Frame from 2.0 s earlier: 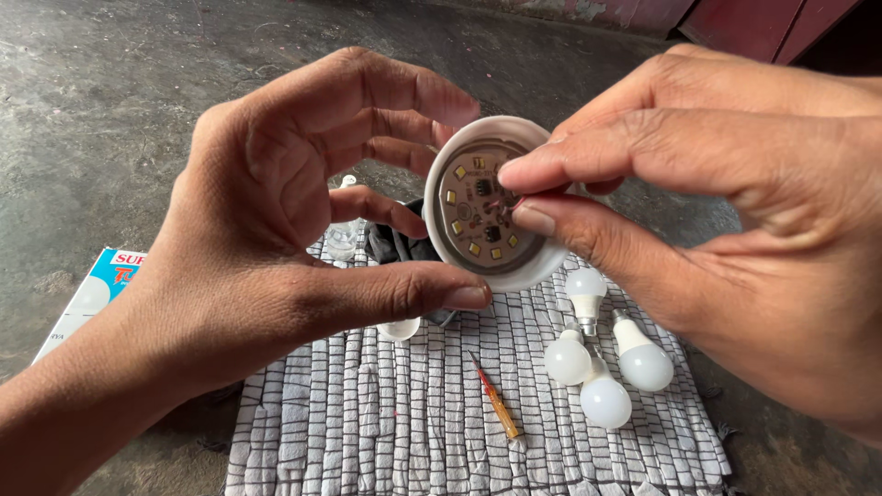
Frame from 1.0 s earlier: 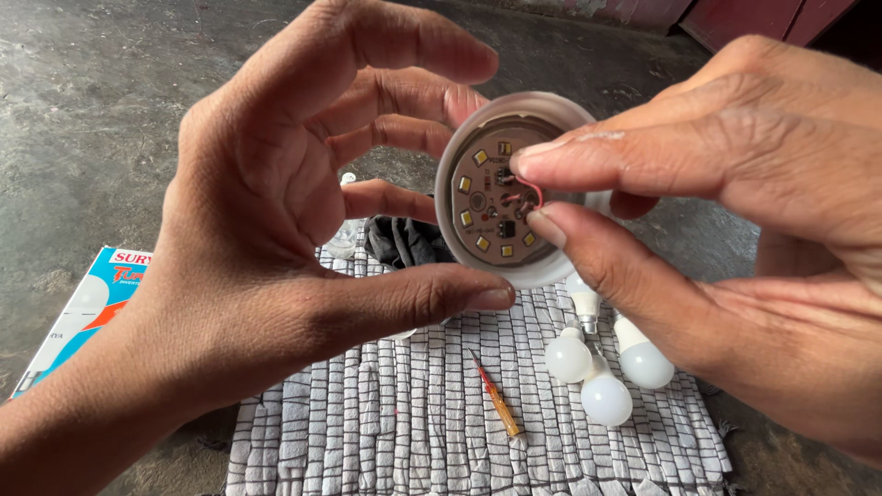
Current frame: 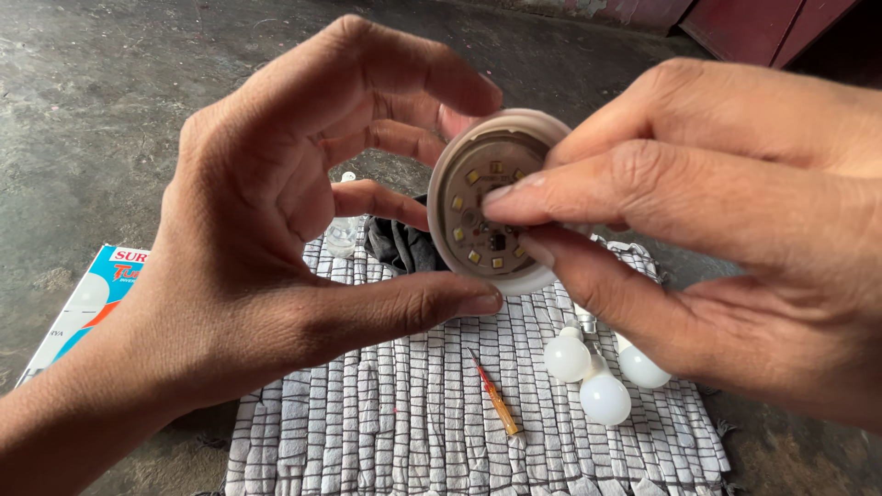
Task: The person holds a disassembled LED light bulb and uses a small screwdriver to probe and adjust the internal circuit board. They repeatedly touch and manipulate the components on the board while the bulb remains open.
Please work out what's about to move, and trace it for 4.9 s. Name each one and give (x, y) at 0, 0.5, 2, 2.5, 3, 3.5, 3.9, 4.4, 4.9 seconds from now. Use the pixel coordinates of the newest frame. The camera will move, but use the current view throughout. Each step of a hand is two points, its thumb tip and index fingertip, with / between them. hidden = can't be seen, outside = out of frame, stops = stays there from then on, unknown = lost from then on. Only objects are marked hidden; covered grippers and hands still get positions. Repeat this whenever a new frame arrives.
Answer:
open white LED bulb body with circuit board: (504, 201) (501, 205) (506, 202) (508, 205) (501, 209) (495, 218) (506, 219) (509, 224) (498, 241)
left hand: (487, 315)/(479, 101) (479, 320)/(469, 108) (496, 311)/(482, 205) (494, 315)/(472, 217) (497, 313)/(467, 222) (491, 330)/(460, 239) (497, 332)/(468, 231) (499, 336)/(466, 255) (491, 338)/(474, 264)
right hand: (550, 253)/(508, 192) (533, 246)/(500, 194) (541, 228)/(555, 195) (522, 222)/(539, 194) (515, 264)/(533, 214) (525, 285)/(519, 217) (527, 254)/(547, 213) (527, 286)/(534, 237) (529, 298)/(527, 246)

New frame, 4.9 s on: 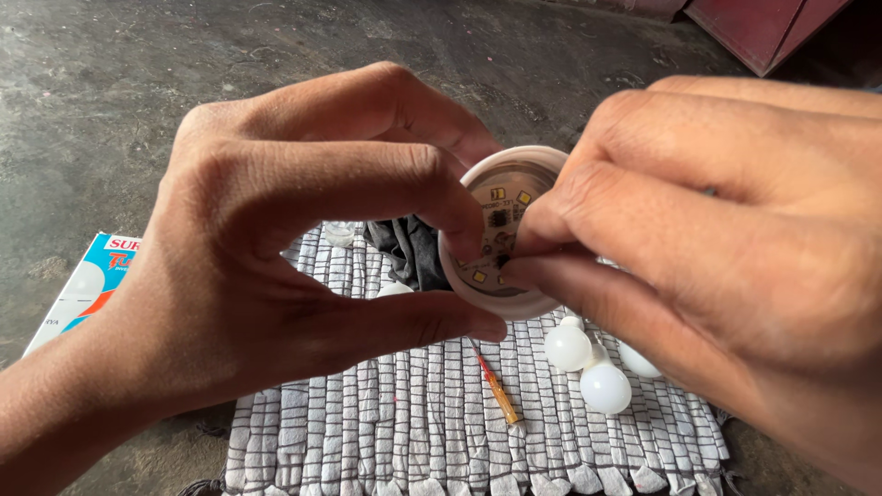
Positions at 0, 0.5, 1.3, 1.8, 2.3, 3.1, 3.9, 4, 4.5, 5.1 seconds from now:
open white LED bulb body with circuit board: (510, 231) (518, 243) (522, 197) (528, 202) (525, 198) (533, 175) (507, 186) (509, 190) (520, 206) (531, 198)
left hand: (503, 331)/(487, 255) (513, 342)/(503, 244) (536, 313)/(487, 222) (530, 318)/(498, 217) (520, 318)/(482, 220) (528, 285)/(489, 203) (501, 289)/(471, 216) (505, 291)/(477, 206) (523, 287)/(495, 207) (526, 300)/(495, 212)
right hand: (539, 290)/(540, 237) (536, 282)/(557, 258) (542, 252)/(563, 190) (550, 244)/(533, 189) (566, 237)/(525, 198) (577, 190)/(556, 143) (544, 207)/(526, 171) (566, 207)/(523, 166) (548, 213)/(517, 158) (553, 222)/(535, 179)

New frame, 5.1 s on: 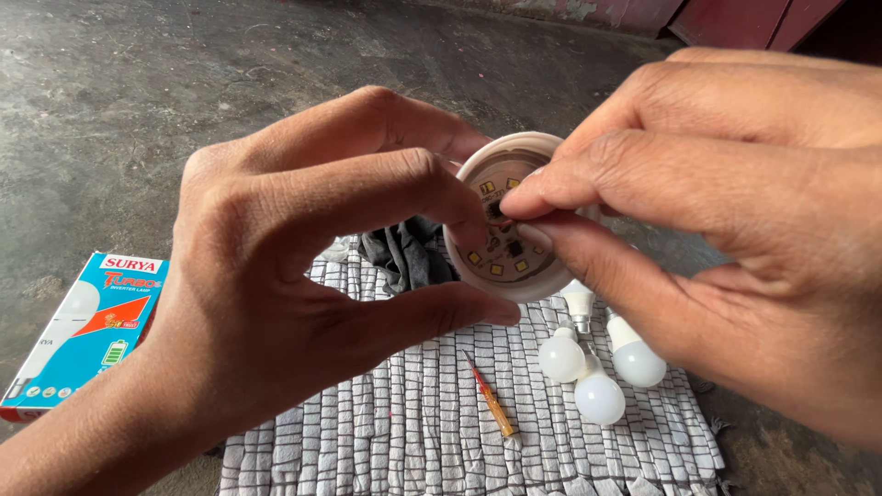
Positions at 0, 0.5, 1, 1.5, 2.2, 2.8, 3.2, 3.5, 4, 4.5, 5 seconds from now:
open white LED bulb body with circuit board: (517, 216) (479, 232) (413, 324) (428, 354) (393, 342) (421, 352) (422, 357) (416, 347) (403, 350) (409, 336) (438, 330)
small red and amber screwdriver: (491, 398) (491, 398) (491, 398) (491, 398) (491, 398) (491, 398) (475, 366) (469, 352) (408, 337) (380, 313) (398, 300)
left hand: (514, 315)/(482, 230) (462, 308)/(439, 262) (415, 358)/(397, 332) (436, 386)/(426, 319) (406, 377)/(393, 327) (426, 386)/(436, 325) (419, 386)/(435, 333) (414, 377)/(422, 331) (408, 382)/(408, 330) (425, 369)/(401, 320) (446, 358)/(431, 309)
right hand: (539, 238)/(520, 198) (495, 261)/(493, 224) (449, 352)/(429, 308) (475, 375)/(454, 345) (422, 355)/(410, 334) (457, 330)/(456, 319) (506, 407)/(475, 365) (510, 367)/(491, 337) (470, 337)/(446, 347) (471, 311)/(439, 308) (508, 322)/(445, 303)

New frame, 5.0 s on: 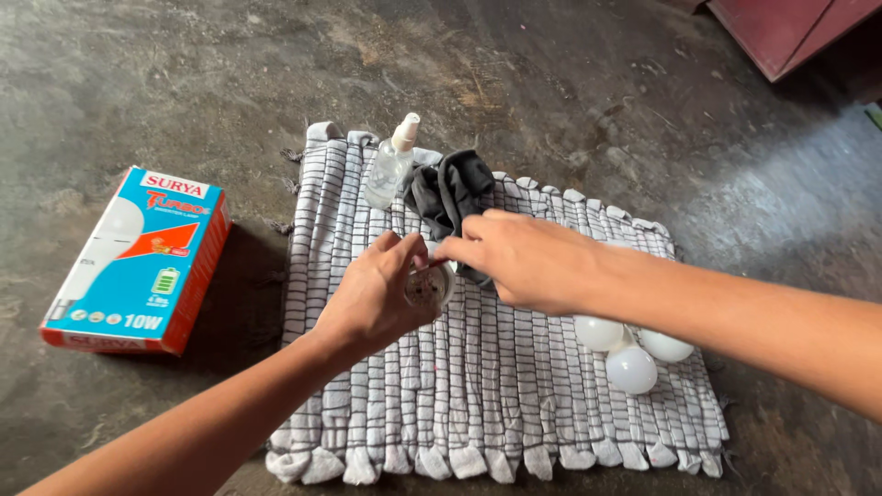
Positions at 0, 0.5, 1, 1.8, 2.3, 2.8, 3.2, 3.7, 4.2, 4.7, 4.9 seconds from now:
open white LED bulb body with circuit board: (429, 285) (422, 282) (402, 285) (442, 318) (424, 314) (435, 318) (436, 320) (437, 333) (413, 316) (406, 314) (398, 309)
small red and amber screwdriver: (433, 262) (430, 266) (436, 282) (449, 313) (459, 335) (470, 349) (497, 327) hidden hidden hidden hidden
left hand: (438, 315)/(420, 263) (428, 303)/(412, 257) (417, 312)/(400, 258) (464, 351)/(458, 298) (444, 345)/(432, 291) (468, 351)/(434, 304) (474, 368)/(438, 311) (464, 373)/(434, 302) (431, 331)/(431, 297) (443, 342)/(424, 300) (434, 323)/(427, 297)
right hand: (506, 274)/(436, 256) (487, 275)/(441, 258) (448, 292)/(432, 276) (473, 336)/(464, 333) (472, 332)/(463, 319) (473, 339)/(478, 330) (505, 325)/(483, 315) (460, 338)/(456, 325) (416, 313)/(410, 300) (406, 318)/(398, 306) (403, 320)/(394, 309)

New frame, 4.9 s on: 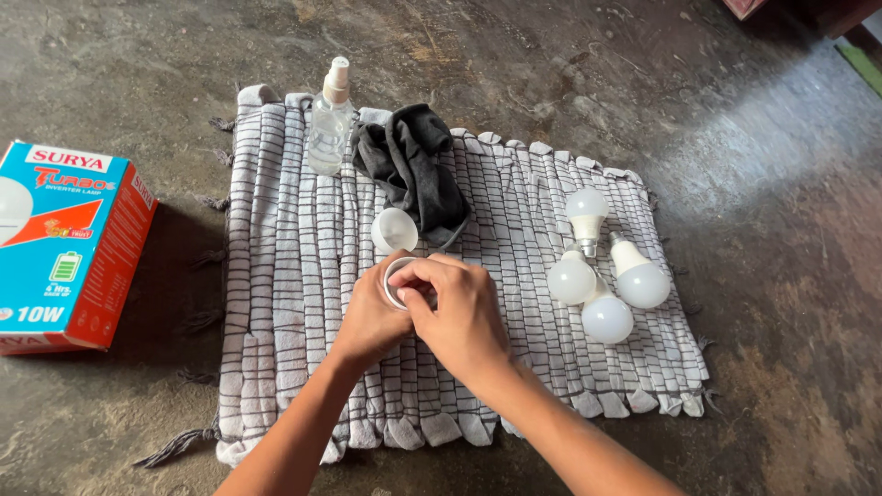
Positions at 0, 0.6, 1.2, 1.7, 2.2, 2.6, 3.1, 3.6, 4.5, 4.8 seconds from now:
open white LED bulb body with circuit board: (404, 282) (414, 287) (421, 290) (420, 294) (420, 292) (423, 292) (420, 285) (424, 295) (414, 275) (418, 269)
small red and amber screwdriver: hidden hidden (493, 298) (465, 310) (462, 305) (451, 295) (453, 296) (457, 311) hidden hidden
left hand: (439, 299)/(431, 274) (446, 311)/(429, 286) (445, 316)/(434, 288) (440, 323)/(433, 292) (441, 320)/(434, 290) (443, 320)/(433, 289) (443, 309)/(433, 282) (447, 322)/(436, 292) (440, 309)/(415, 247) (419, 303)/(415, 241)
right hand: (409, 293)/(401, 281) (479, 315)/(486, 287) (496, 319)/(487, 297) (464, 320)/(460, 301) (467, 319)/(464, 301) (476, 309)/(457, 293) (457, 304)/(452, 286) (452, 318)/(442, 298) (436, 287)/(439, 279) (425, 284)/(436, 274)

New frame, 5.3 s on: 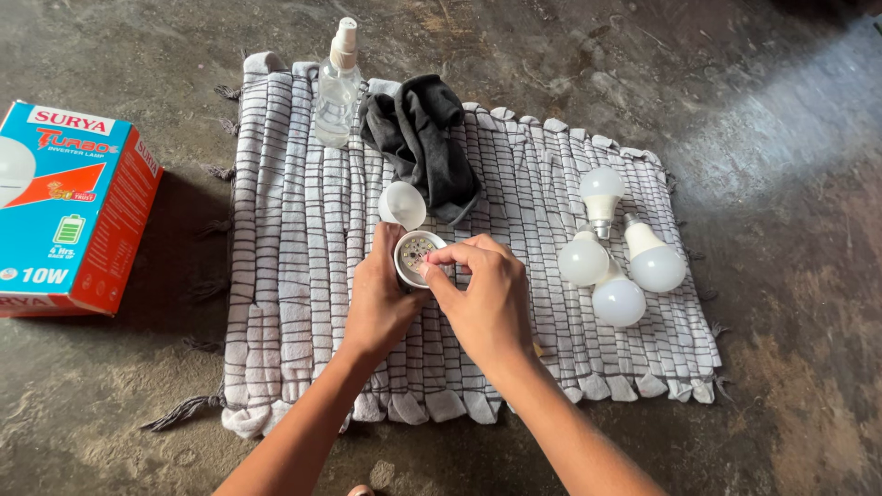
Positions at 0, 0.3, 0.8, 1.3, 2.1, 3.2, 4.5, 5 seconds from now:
right hand: (427, 267)/(433, 260) (428, 262)/(433, 255) (420, 273)/(418, 258) (416, 273)/(412, 264) (417, 269)/(410, 257) (419, 275)/(425, 268) (409, 266)/(425, 239) (476, 295)/(488, 263)

